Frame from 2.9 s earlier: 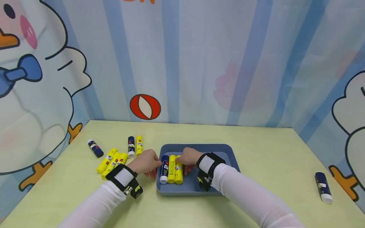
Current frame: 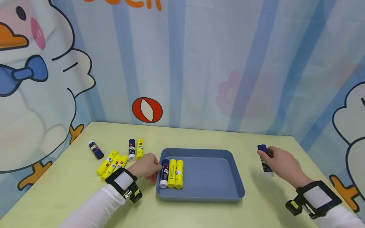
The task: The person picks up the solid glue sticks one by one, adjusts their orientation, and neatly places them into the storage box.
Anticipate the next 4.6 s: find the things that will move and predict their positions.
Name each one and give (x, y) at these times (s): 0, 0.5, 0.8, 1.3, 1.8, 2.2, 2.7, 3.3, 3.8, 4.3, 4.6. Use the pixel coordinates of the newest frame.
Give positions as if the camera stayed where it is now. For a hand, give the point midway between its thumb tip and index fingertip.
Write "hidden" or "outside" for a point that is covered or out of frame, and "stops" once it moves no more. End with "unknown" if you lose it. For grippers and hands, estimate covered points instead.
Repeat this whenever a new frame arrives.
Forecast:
navy glue stick with white base: (265, 160) (235, 155) (214, 156) (193, 168) (188, 173) stops
right hand: (254, 153) (228, 148) (209, 149) (190, 160) (185, 164) (185, 165) (189, 161) (223, 156) (230, 167) stops

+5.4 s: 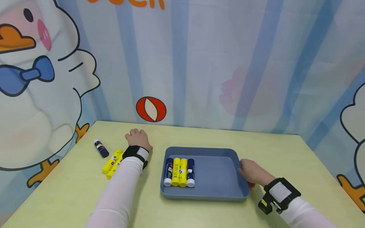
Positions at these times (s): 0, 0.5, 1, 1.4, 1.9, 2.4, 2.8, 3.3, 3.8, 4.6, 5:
yellow glue stick: hidden hidden (150, 141) (158, 133) (195, 156) (202, 171) (201, 177) (199, 177) (199, 172) stops
left hand: (148, 139) (149, 143) (151, 141) (159, 130) (196, 148) (204, 159) (203, 161) (202, 162) (201, 159) (148, 132) (140, 140)

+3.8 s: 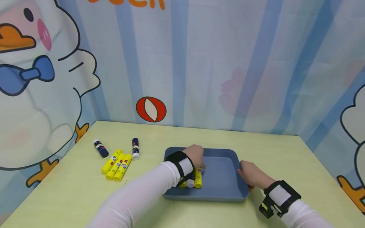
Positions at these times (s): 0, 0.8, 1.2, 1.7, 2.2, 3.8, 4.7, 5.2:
navy glue stick with white base: (136, 149) (136, 149) (136, 149) (137, 148) (138, 147) (221, 165) (231, 173) (235, 176)
yellow glue stick: (123, 168) (123, 168) (123, 168) hidden hidden (137, 170) (157, 174) (157, 174)
left hand: (201, 159) (148, 132) (140, 141) (140, 141) (140, 143) (218, 156) unknown

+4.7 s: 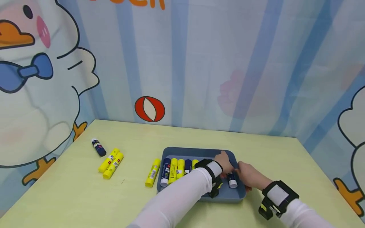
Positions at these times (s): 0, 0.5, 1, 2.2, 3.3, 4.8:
yellow glue stick: (153, 173) (153, 173) hidden (155, 174) (173, 149) (225, 176)

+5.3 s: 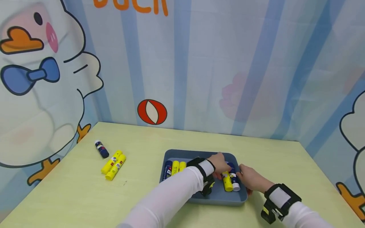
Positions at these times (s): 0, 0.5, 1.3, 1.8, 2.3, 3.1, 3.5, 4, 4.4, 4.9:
yellow glue stick: (116, 167) (116, 167) (116, 167) (117, 166) (119, 165) (137, 158) (156, 153) (190, 158) (208, 163) (216, 175)
left hand: (223, 161) (215, 157) (131, 144) (124, 157) (124, 163) (142, 154) (158, 146) (191, 146) (207, 153) (214, 162)

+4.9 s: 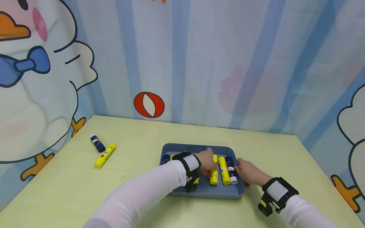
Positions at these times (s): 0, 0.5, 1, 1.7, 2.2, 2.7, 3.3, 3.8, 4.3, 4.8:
yellow glue stick: (106, 155) (106, 155) (106, 155) (106, 155) (106, 155) (106, 155) (106, 153) (107, 153) (123, 146) (160, 138)
left hand: (212, 156) (213, 154) (214, 154) (221, 150) (173, 150) (111, 147) (106, 160) (107, 160) (124, 155) (157, 144)
right hand: (231, 164) (231, 164) (231, 165) (230, 164) (230, 163) (231, 163) (230, 163) (231, 164) (231, 164) (228, 152)

